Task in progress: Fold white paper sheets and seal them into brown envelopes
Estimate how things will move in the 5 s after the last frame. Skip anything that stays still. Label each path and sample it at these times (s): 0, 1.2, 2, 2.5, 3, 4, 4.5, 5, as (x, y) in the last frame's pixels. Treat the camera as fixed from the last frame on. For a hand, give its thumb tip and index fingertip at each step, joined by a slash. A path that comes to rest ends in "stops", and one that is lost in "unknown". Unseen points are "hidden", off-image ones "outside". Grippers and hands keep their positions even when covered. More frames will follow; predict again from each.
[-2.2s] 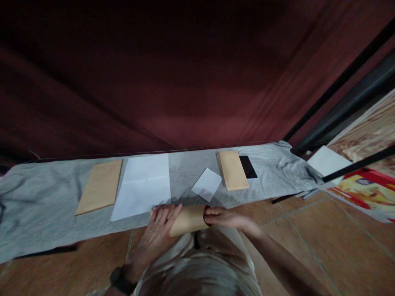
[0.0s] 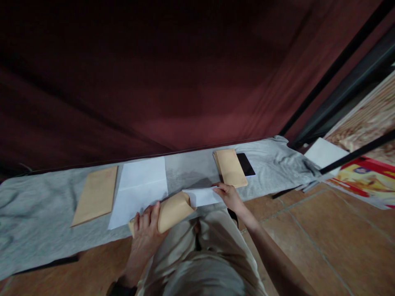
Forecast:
small brown envelope: (164, 214) (170, 216) (178, 207) (185, 189) (186, 184) (192, 179) (193, 180) (192, 183)
left hand: (165, 223)/(158, 204) (178, 225)/(168, 203) (179, 217)/(173, 197) (180, 209)/(164, 193) (196, 200)/(192, 198) (191, 192)/(188, 189) (190, 193)/(189, 189) (185, 192)/(184, 185)
right hand: (214, 189)/(211, 191) (194, 206)/(189, 208) (197, 201)/(201, 182) (204, 191)/(204, 193) unknown

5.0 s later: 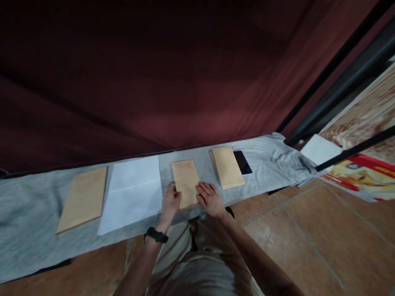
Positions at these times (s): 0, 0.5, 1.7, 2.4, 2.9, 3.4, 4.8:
left hand: (180, 193)/(179, 186) (193, 170)/(193, 161) (203, 211)/(204, 197) (204, 214)/(206, 200) (203, 213)/(207, 200) (203, 214)/(206, 202) (196, 186)/(198, 176)
right hand: (199, 197)/(195, 187) (199, 197)/(195, 188) (206, 195)/(201, 191) (188, 182)/(184, 176) (183, 177)/(182, 167) (186, 192)/(179, 184) (197, 219)/(189, 207)

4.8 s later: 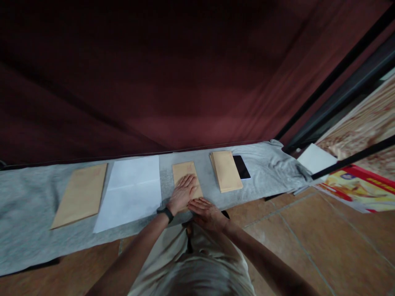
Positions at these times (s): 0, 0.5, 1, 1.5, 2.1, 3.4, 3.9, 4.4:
small brown envelope: (186, 183) (186, 183) (186, 183) (186, 183) (186, 183) (188, 171) (187, 182) (186, 184)
left hand: (195, 188)/(197, 178) (192, 200)/(197, 190) (186, 210)/(190, 200) (182, 206)/(186, 195) (182, 206)/(181, 194) (191, 194)/(182, 178) (184, 200)/(191, 193) (185, 185)/(186, 175)
right hand: (195, 220)/(187, 208) (197, 214)/(191, 208) (200, 203)/(197, 203) (185, 221)/(182, 207) (202, 213)/(196, 202) (199, 194)/(195, 197) (190, 202)/(185, 211) (197, 203)/(194, 194)

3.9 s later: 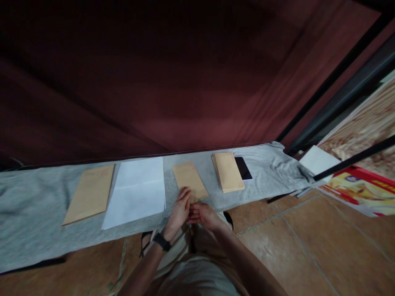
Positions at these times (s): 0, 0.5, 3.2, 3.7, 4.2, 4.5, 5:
left hand: (187, 200)/(194, 193) (188, 185)/(189, 176) (202, 210)/(207, 198) (203, 211)/(206, 198) (203, 213)/(206, 200) (202, 218)/(202, 203) (195, 212)/(197, 203)
right hand: (193, 201)/(188, 210) (200, 203)/(197, 194) unknown

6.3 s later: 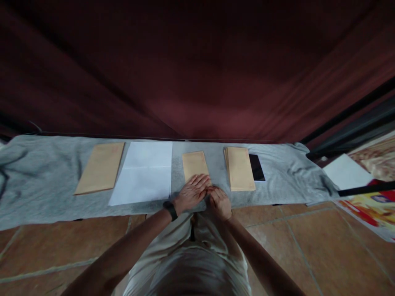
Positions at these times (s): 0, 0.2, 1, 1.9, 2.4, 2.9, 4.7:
left hand: (206, 191)/(211, 181) (208, 202)/(211, 188) (207, 213)/(207, 195) (198, 216)/(199, 196) (197, 216)/(199, 196) (197, 215)/(199, 196) (190, 195)/(189, 190)
right hand: (211, 197)/(205, 194) (211, 197)/(206, 194) (206, 202)/(202, 189) (202, 190)/(202, 179) (200, 172)/(202, 163) (199, 175)/(203, 165) (213, 190)/(212, 190)

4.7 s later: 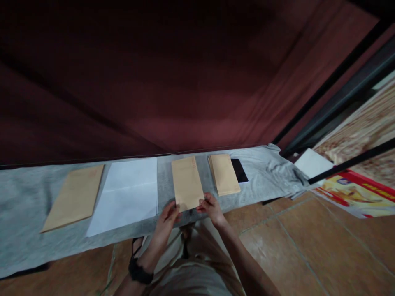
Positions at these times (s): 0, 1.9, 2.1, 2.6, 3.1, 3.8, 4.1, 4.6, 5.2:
left hand: (179, 208)/(178, 203) (207, 189)/(209, 180) (207, 197)/(211, 187) (208, 207)/(211, 193) (204, 215)/(210, 197) (197, 213)/(201, 200) (195, 209)/(199, 199) stops
right hand: (200, 199)/(201, 199) (209, 200)/(209, 197) (212, 200)/(210, 197) (212, 201)/(211, 196) (211, 201)/(210, 196) (211, 200)/(209, 194) (210, 198)/(208, 193) (209, 199)/(209, 193) (197, 190)/(195, 181)

